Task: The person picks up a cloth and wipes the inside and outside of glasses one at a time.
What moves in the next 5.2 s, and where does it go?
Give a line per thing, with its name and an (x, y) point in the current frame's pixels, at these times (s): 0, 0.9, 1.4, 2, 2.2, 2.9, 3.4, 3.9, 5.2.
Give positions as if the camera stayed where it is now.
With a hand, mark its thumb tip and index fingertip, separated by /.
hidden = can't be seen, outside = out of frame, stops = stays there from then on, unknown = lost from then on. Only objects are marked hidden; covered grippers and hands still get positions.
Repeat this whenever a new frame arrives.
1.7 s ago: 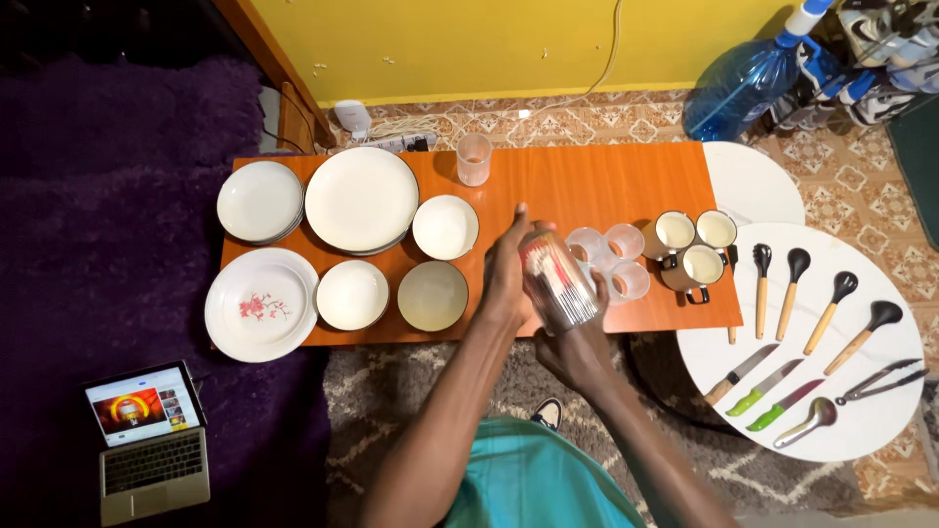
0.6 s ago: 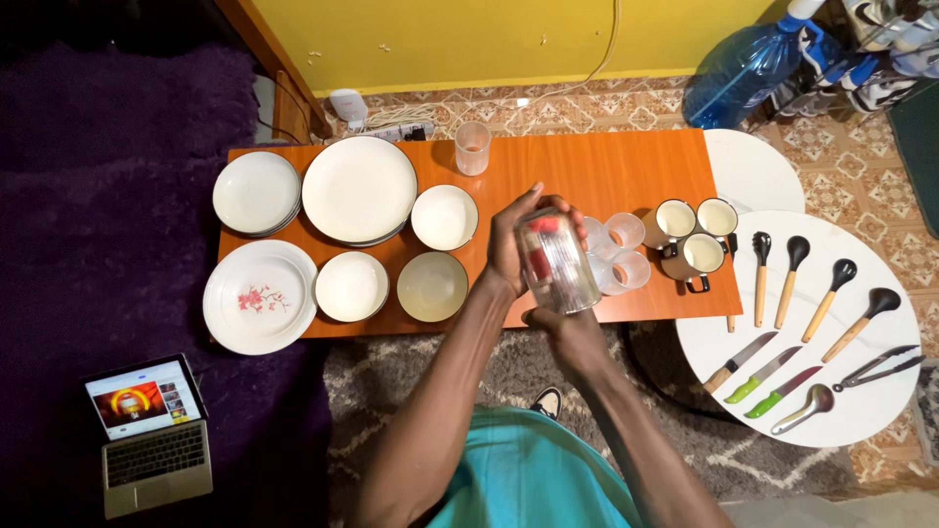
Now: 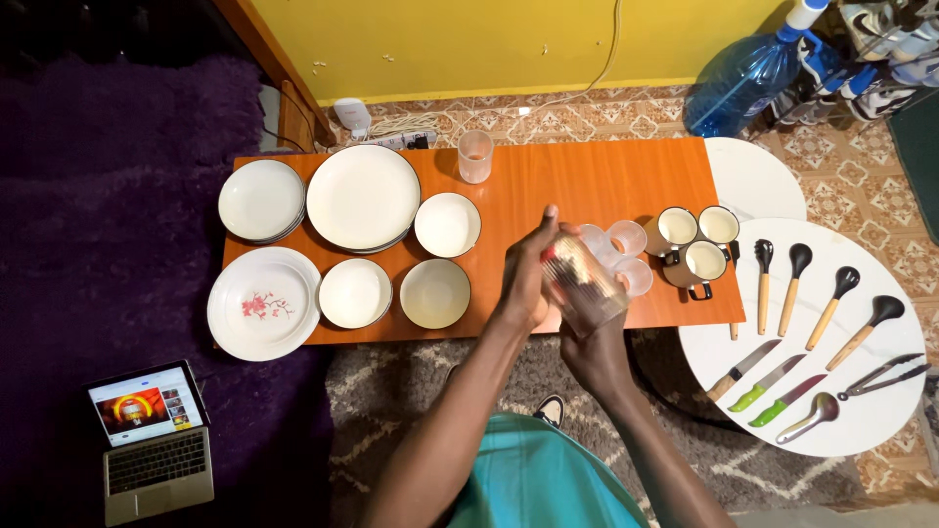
ribbed clear drinking glass: (581, 279) (543, 267) (541, 276) (553, 285) (538, 277) (499, 270) (516, 278) (537, 281) (554, 311)
red and cream striped cloth: (572, 268) (541, 277) (539, 279) (545, 281) (538, 283) (589, 314) (558, 301) (532, 273) (601, 275)
left hand: (549, 208)/(575, 231) (504, 202)/(530, 216) (509, 207)/(538, 231) (523, 218)/(550, 240) (506, 214)/(538, 231) (465, 235)/(485, 229) (487, 244)/(509, 242) (510, 230)/(527, 235) (560, 266)/(573, 278)
right hand: (571, 318)/(555, 280) (543, 329)/(539, 307) (523, 310)/(536, 280) (518, 337)/(527, 303) (536, 326)/(530, 281) (630, 300)/(601, 291) (512, 337)/(525, 298) (514, 321)/(519, 276) (603, 253)/(602, 251)

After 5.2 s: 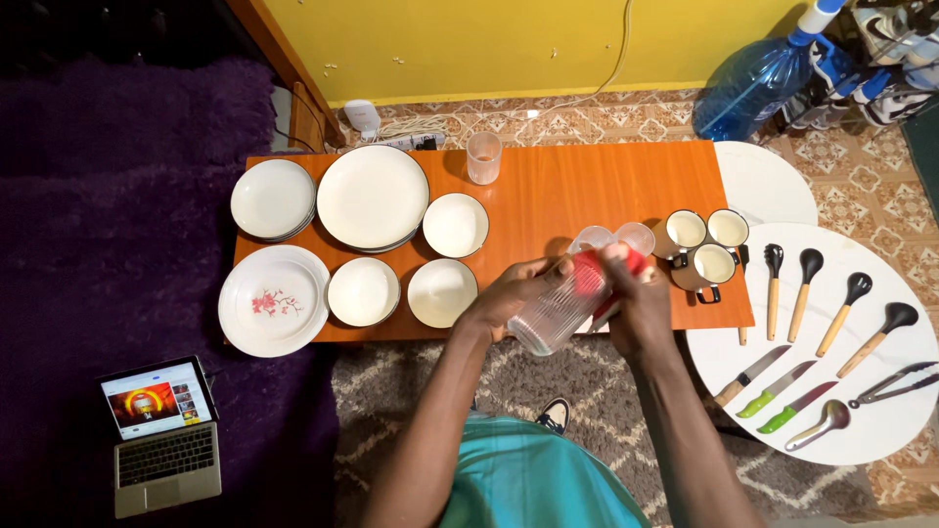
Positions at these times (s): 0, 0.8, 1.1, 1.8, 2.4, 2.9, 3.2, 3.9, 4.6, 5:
ribbed clear drinking glass: (558, 309) (545, 308) (544, 313) (561, 298) (558, 293) (550, 283) (597, 285) (536, 223) (517, 158) (511, 164)
red and cream striped cloth: (605, 274) (579, 266) (578, 275) (621, 261) (617, 268) (594, 328) (625, 353) (622, 305) (609, 248) (609, 237)
left hand: (563, 265)/(577, 277) (551, 247)/(574, 261) (557, 247)/(584, 260) (548, 246)/(586, 264) (528, 246)/(578, 260) (521, 251)/(565, 255) (616, 282)/(612, 257) (561, 244)/(538, 183) (512, 160)/(523, 123) (512, 168)/(518, 132)
right hand: (607, 252)/(606, 251) (566, 279)/(570, 269) (563, 289)/(570, 273) (596, 244)/(599, 244) (600, 249)/(596, 250) (609, 287)/(597, 278) (651, 306)/(634, 303) (637, 263)/(620, 260) (629, 220)/(611, 213) (630, 205)/(615, 201)

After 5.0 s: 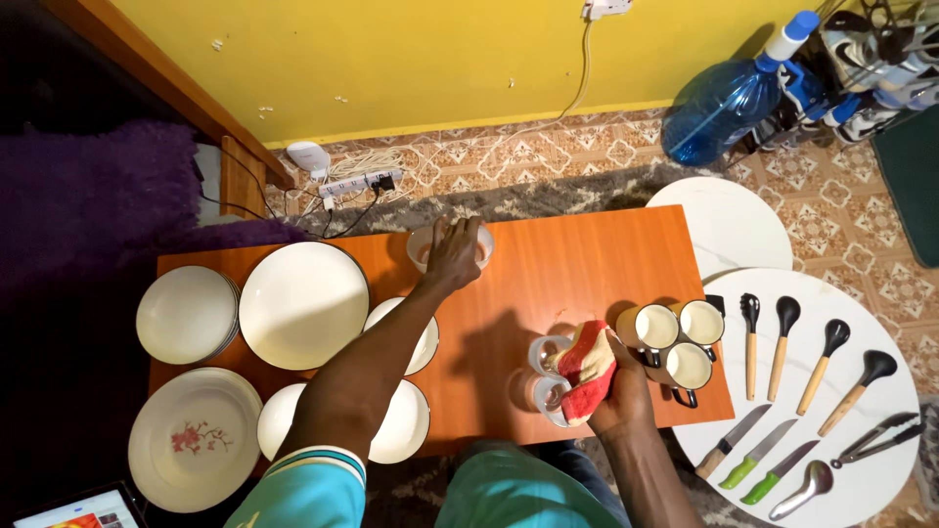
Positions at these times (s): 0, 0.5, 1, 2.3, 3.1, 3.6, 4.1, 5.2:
ribbed clear drinking glass: (552, 399) (552, 399) (552, 399) (558, 388) (559, 422) (576, 473) (591, 482) (567, 479)
red and cream striped cloth: (587, 370) (587, 363) (590, 363) (641, 405) (690, 475) (689, 502) (673, 513) (580, 518)
left hand: (476, 261)/(480, 223) (440, 261)/(445, 212) (458, 278)/(439, 212) (555, 409)/(541, 367) (573, 457)/(549, 410) (574, 487)/(573, 453) outside/(577, 462) (540, 468)/(588, 465)
right hand: (609, 332)/(591, 325) (606, 325)/(588, 322) (612, 323)/(591, 322) (670, 383)/(656, 370) (717, 445)/(700, 430) (719, 469)/(699, 455) (712, 479)/(688, 460) outside/(569, 519)

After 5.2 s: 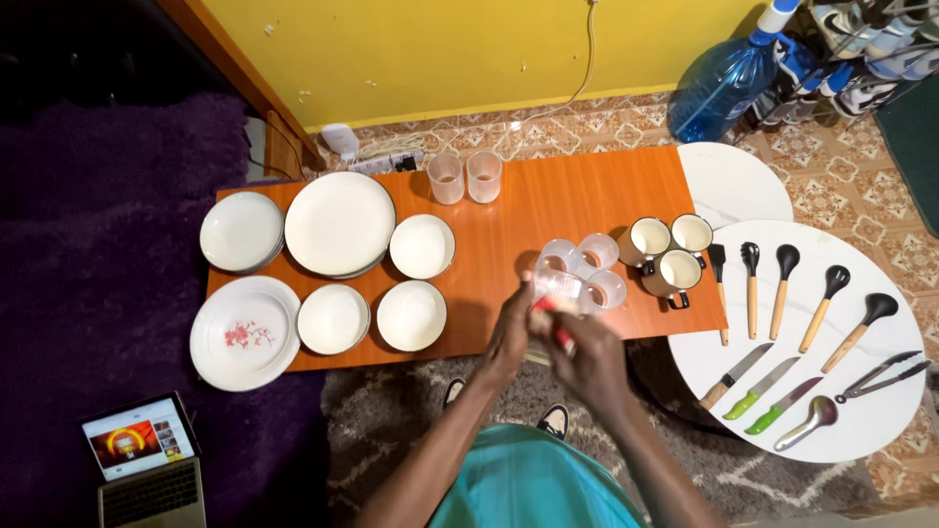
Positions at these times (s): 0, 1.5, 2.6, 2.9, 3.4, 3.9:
red and cream striped cloth: (555, 317) (549, 335) (597, 264) (539, 327) (555, 309) (612, 272)
right hand: (542, 332)/(546, 318) (536, 348)/(542, 331) (579, 261)/(587, 253) (525, 343)/(534, 330) (542, 321)/(555, 312) (596, 258)/(604, 277)

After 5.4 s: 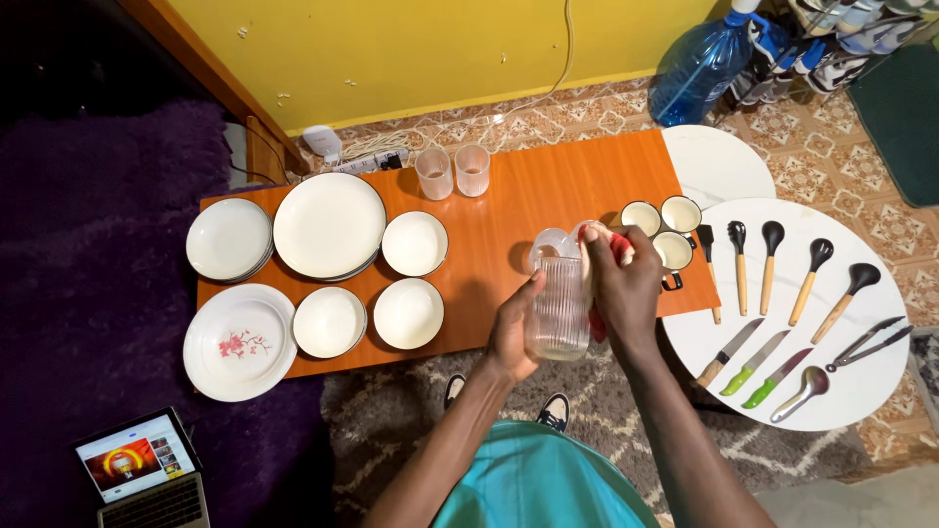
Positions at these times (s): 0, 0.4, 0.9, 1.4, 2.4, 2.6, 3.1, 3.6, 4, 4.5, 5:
ribbed clear drinking glass: (558, 307) (534, 286) (544, 305) (540, 307) (522, 297) (508, 280) (540, 302) (551, 303) (546, 295) (559, 260) (560, 260)
red and cream striped cloth: (609, 249) (541, 318) (595, 263) (558, 275) (563, 297) (535, 317) (583, 293) (583, 280) (560, 293) (617, 286) (617, 299)
left hand: (537, 276)/(571, 274) (499, 267)/(535, 266) (502, 268)/(562, 269) (520, 273)/(554, 278) (489, 260)/(533, 258) (470, 252)/(522, 252) (510, 264)/(552, 265) (528, 275)/(556, 278) (523, 259)/(565, 269) (529, 239)/(568, 240) (529, 249)/(568, 242)
right hand: (590, 230)/(595, 245) (524, 324)/(534, 313) (589, 255)/(594, 270) (543, 278)/(555, 273) (558, 278)/(558, 280) (519, 321)/(527, 312) (586, 243)/(580, 251) (566, 271)/(575, 270) (543, 294)/(551, 282) (612, 285)/(623, 279) (621, 288)/(617, 288)

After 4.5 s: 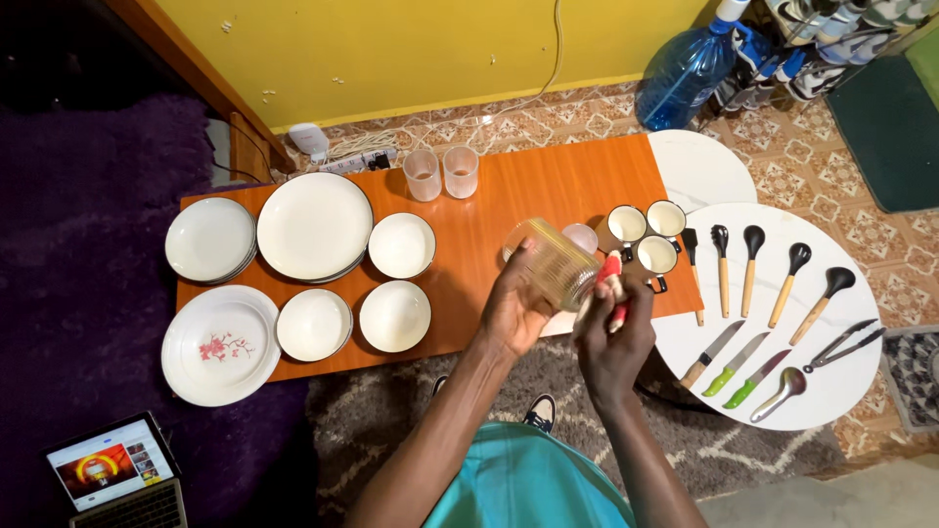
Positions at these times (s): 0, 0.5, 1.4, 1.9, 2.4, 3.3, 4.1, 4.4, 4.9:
ribbed clear drinking glass: (552, 264) (552, 264) (543, 303) (539, 314) (525, 317) (534, 335) (546, 353) (546, 351) (546, 319)
red and cream striped cloth: (609, 289) (609, 302) (616, 319) (596, 308) (579, 329) (562, 346) (569, 373) (553, 355) (540, 329)
left hand: (521, 243)/(560, 243) (522, 253)/(560, 246) (537, 311)/(540, 272) (523, 312)/(540, 284) (516, 315)/(538, 286) (522, 285)/(530, 305) (535, 298)/(542, 318) (543, 298)/(548, 314) (533, 258)/(548, 291)
right hand: (604, 288)/(615, 282) (613, 291)/(609, 292) (641, 303)/(624, 295) (586, 317)/(614, 280) (558, 380)/(571, 303) (546, 396)/(540, 352) (568, 422)/(543, 367) (540, 398)/(523, 350) (544, 376)/(538, 337)

